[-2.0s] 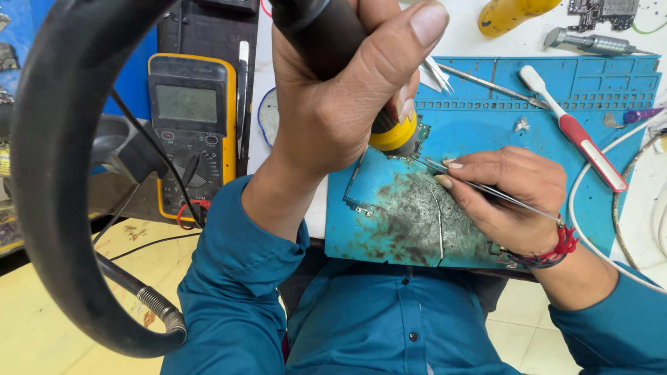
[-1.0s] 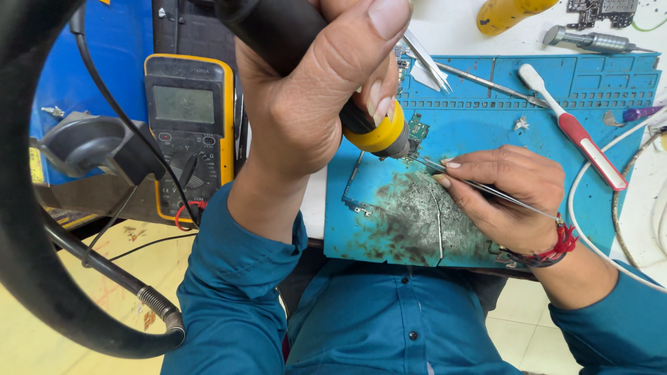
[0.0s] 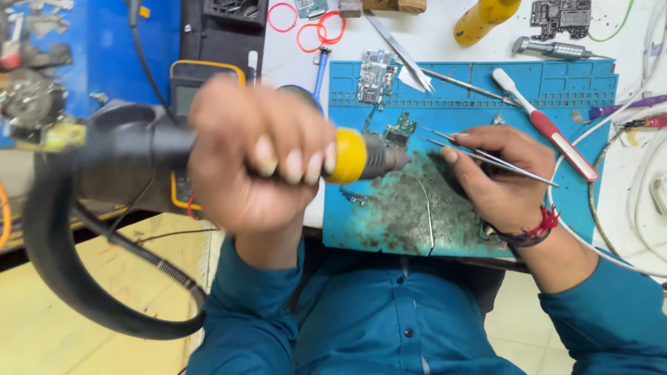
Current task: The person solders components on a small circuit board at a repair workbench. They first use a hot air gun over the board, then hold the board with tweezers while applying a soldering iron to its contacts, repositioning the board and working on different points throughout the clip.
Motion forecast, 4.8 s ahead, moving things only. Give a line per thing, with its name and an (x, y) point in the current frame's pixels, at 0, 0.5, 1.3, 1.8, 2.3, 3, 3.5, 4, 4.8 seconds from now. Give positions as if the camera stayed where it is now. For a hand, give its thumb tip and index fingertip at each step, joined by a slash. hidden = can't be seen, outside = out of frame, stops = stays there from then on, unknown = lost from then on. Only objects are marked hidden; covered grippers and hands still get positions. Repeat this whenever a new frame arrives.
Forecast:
black and yellow hot air gun: (342, 155) outside (126, 133) stops
metal tweezers: (492, 160) (489, 141) (477, 142) (476, 154) (483, 162) stops
left hand: (199, 134)/(257, 159) outside/(31, 183) (302, 186)/(305, 185) (385, 165)/(377, 152) (393, 173)/(381, 154) (396, 174)/(381, 156) stops
right hand: (450, 152)/(462, 142) (453, 137)/(466, 129) (444, 141)/(452, 125) (444, 151)/(449, 138) (447, 158)/(454, 144) stops

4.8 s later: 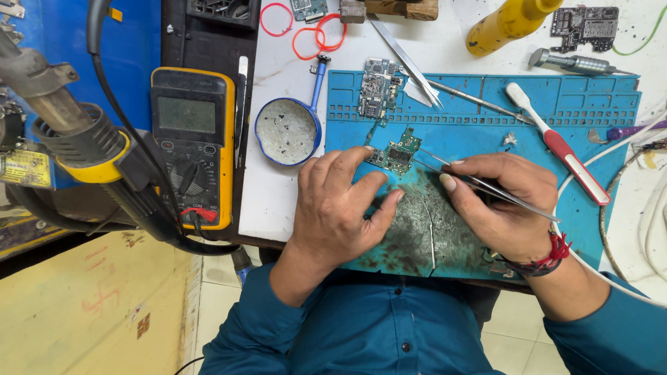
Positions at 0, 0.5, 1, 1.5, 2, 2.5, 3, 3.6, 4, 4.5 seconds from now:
metal tweezers: (486, 186) (486, 188) (485, 192) (485, 192) (483, 204) (321, 261) outside (246, 229) (295, 282) (286, 293)
dark corded soldering iron: hidden hidden hidden hidden hidden hidden hidden (542, 225) (483, 216) (323, 236)
right hand: (448, 179)/(456, 165) (446, 181)/(454, 167) (446, 184)/(455, 170) (449, 185)/(456, 171) (443, 191)/(452, 180) (358, 243)/(325, 200) outside (571, 279)/(565, 229) (464, 256)/(486, 228) (305, 257)/(292, 256)

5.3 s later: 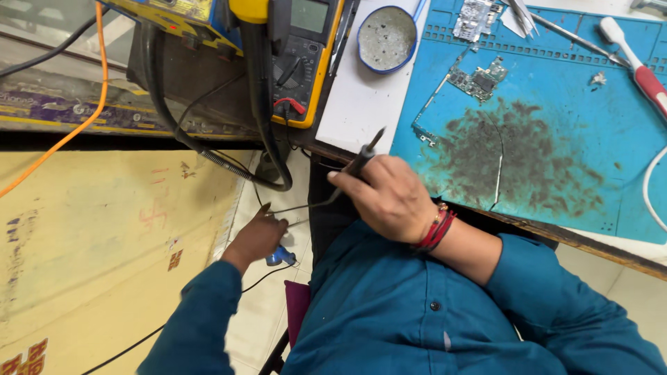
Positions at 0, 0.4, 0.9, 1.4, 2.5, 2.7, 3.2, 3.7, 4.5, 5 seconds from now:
metal tweezers: hidden hidden (336, 291) (438, 31) (477, 26) (476, 26) (476, 25) (480, 32) (481, 28) (481, 25)
dark corded soldering iron: (356, 167) (382, 169) outside (609, 108) (577, 159) stops
left hand: (281, 234)/(285, 226) (258, 219)/(271, 210) (337, 305)/(349, 299) (461, 45)/(462, 26) (496, 52)/(491, 41) stops
right hand: (356, 188)/(333, 175) (376, 186)/(350, 171) outside (587, 93)/(591, 81) (517, 135)/(530, 129) stops

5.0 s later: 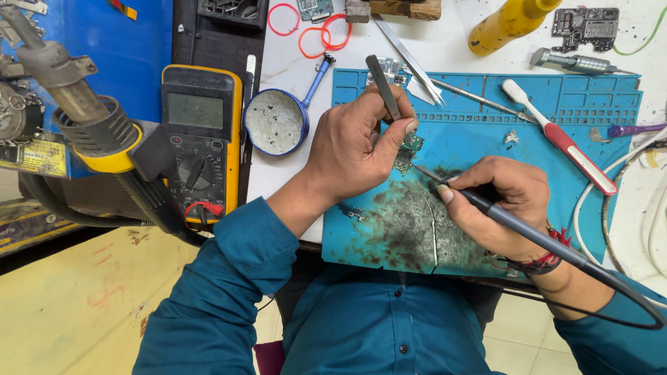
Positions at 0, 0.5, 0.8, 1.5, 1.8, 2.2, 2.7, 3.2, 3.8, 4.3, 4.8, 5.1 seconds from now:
metal tweezers: (388, 97) (389, 96) (389, 96) (386, 95) (386, 95) (386, 96) (373, 108) (343, 219) (342, 134) (329, 175) (350, 150) (355, 152)
green circuit board with long thin arm: (404, 153) (404, 153) (404, 153) (404, 153) (404, 153) (404, 153) (404, 153) (404, 153) (404, 153) (398, 177) stops
dark corded soldering iron: (500, 216) (501, 215) (501, 216) (499, 217) (500, 216) (499, 216) (508, 210) (509, 199) (507, 195) (515, 180) (516, 196) (515, 199)
left hand: (409, 122)/(404, 115) (411, 122)/(405, 115) (412, 122)/(404, 117) (410, 121)/(403, 118) (410, 122)/(402, 118) (410, 121)/(402, 119) (403, 131)/(394, 119) (370, 229)/(362, 214) (370, 135)/(361, 129) (366, 168)/(355, 161) (382, 151)/(373, 145) (386, 152)/(378, 148)
right hand: (447, 191)/(457, 184) (448, 191)/(458, 184) (448, 191)/(458, 184) (446, 193)/(455, 186) (446, 193)/(455, 186) (446, 193)/(455, 186) (458, 177)/(468, 173) (459, 165)/(469, 159) (455, 160)/(469, 149) (458, 161)/(465, 149) (457, 173)/(461, 173) (457, 176)/(460, 176)

